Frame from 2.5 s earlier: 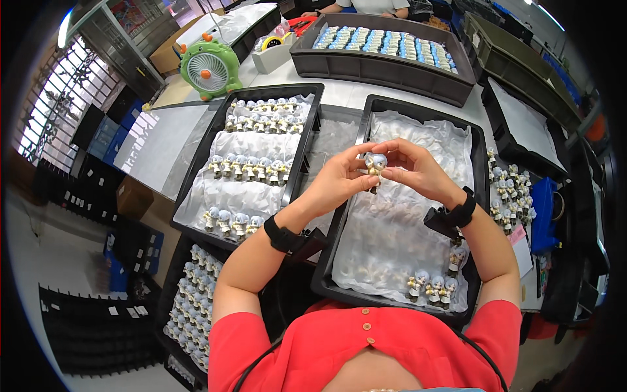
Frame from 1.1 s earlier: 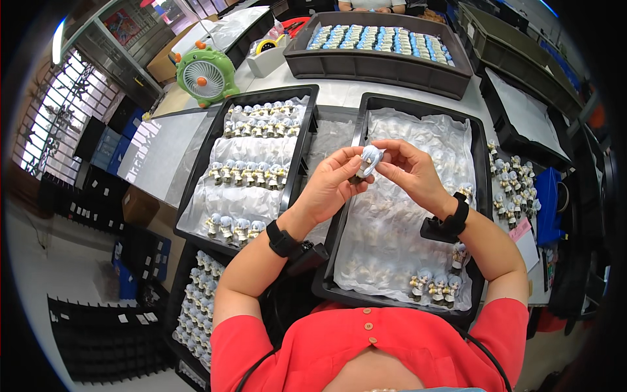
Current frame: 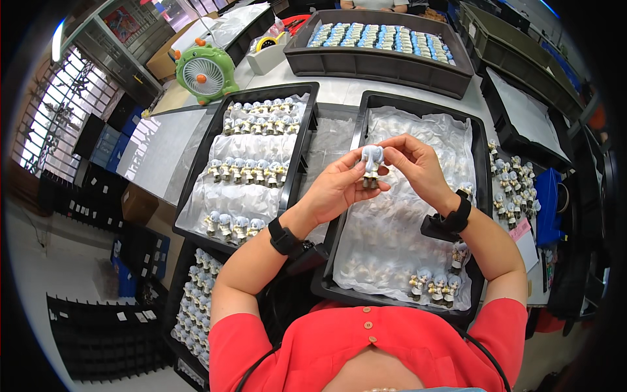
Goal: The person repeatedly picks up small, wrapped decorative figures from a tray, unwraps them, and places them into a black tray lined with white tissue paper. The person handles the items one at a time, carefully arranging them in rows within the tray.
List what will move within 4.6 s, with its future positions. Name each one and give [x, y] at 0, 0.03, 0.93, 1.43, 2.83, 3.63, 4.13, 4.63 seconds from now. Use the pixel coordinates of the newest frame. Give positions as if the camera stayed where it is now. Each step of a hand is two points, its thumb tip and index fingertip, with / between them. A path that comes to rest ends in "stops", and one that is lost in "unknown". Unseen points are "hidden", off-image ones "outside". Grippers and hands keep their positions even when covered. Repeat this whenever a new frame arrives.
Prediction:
small blue-haired figurine: [371, 166] [371, 166] [371, 160] [268, 162] [210, 213] [204, 221] stops
small blue-haired figurine: [466, 191] [466, 191] [466, 191] hidden hidden [464, 183] [395, 154] [368, 155]
left hand: [365, 163]/[378, 149] [366, 163]/[378, 149] [372, 174]/[365, 155] [278, 166]/[276, 153] [209, 216]/[208, 204] [325, 195]/[330, 173] [374, 169]/[371, 137] [373, 173]/[363, 142]
right hand: [389, 151]/[381, 148] [389, 151]/[381, 148] [379, 167]/[369, 143] [384, 171]/[373, 143] [384, 175]/[376, 162] [467, 195]/[470, 178] [399, 151]/[389, 122] [375, 165]/[369, 137]

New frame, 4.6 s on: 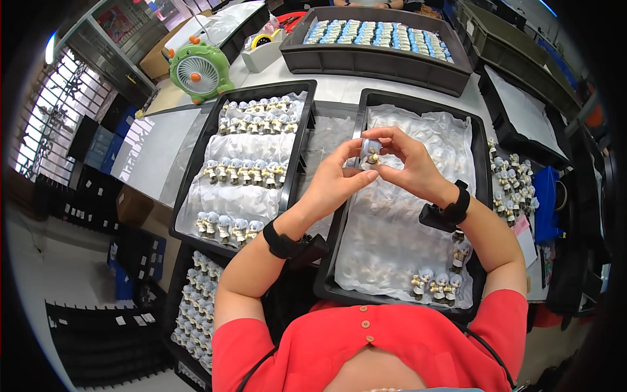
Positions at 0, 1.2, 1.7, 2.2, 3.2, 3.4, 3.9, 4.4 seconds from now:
small blue-haired figurine: [370, 155] [366, 160] [367, 162] [368, 160] [341, 150] [268, 154] [190, 220] [193, 220]
left hand: [375, 173]/[364, 141] [357, 147]/[369, 136] [349, 142]/[381, 144] [350, 140]/[381, 144] [351, 135]/[356, 129] [284, 147]/[286, 138] [198, 207]/[192, 197] [197, 210]/[195, 203]
right hand: [377, 165]/[371, 136] [374, 173]/[373, 147] [366, 191]/[368, 137] [369, 187]/[370, 136] [380, 163]/[375, 137] [384, 159]/[379, 141] [377, 166]/[373, 157] [377, 169]/[373, 163]

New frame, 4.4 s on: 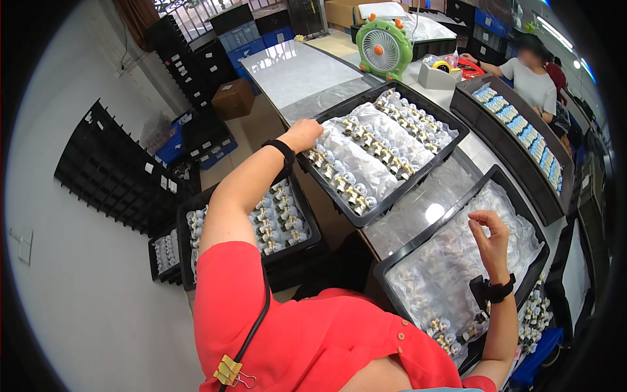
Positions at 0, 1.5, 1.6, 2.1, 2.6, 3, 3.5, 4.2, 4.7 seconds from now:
small blue-haired figurine: [305, 146] [242, 119] [242, 119] hidden hidden hidden hidden hidden hidden
black tray with rows of figurines: [380, 149] [304, 120] [307, 116] [310, 95] [314, 94] stops
empty tissue-lined black tray: [574, 269] [574, 269] [574, 269] [574, 269] [574, 269] [574, 269] hidden hidden [497, 202]
left hand: [310, 143]/[312, 137] [247, 136]/[248, 135] [251, 132]/[250, 131] [276, 117]/[265, 100] [282, 124]/[290, 107] [291, 121]/[291, 101] [338, 183]/[347, 159] [413, 255]/[423, 224] [352, 144]/[374, 138]
right hand: [472, 222]/[473, 216] [463, 238]/[463, 231] [468, 238]/[469, 230] [483, 260]/[486, 249] [506, 319]/[512, 311] [494, 331]/[503, 320] unknown

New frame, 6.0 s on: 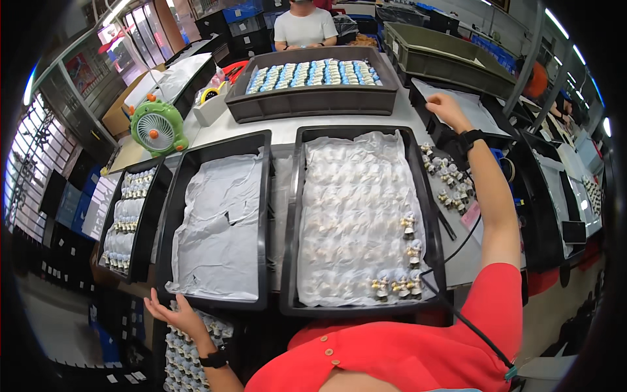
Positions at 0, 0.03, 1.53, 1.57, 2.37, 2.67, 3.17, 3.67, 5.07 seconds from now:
left hand: [175, 299]/[152, 292] [180, 297]/[157, 288] [197, 289]/[197, 283] stops
right hand: [415, 106]/[413, 104] [431, 107]/[430, 105] [430, 128]/[431, 124] [429, 129]/[430, 125] [432, 106]/[431, 110] [436, 111]/[435, 112] [430, 117]/[431, 118] [432, 120]/[434, 122] [445, 107]/[451, 107]

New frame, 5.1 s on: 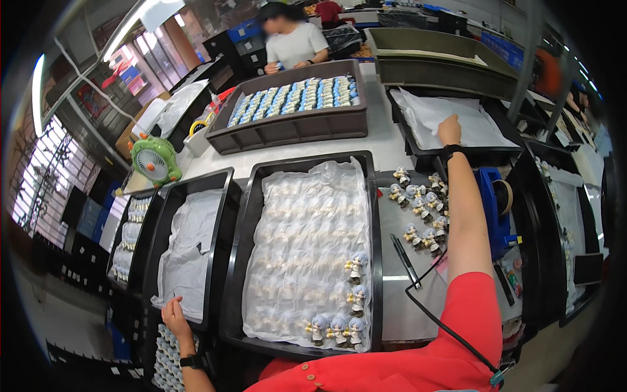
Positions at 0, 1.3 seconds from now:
white tissue paper sheet: [453, 119] [399, 77]
right hand: [441, 120]/[450, 119] [315, 63]/[307, 51]

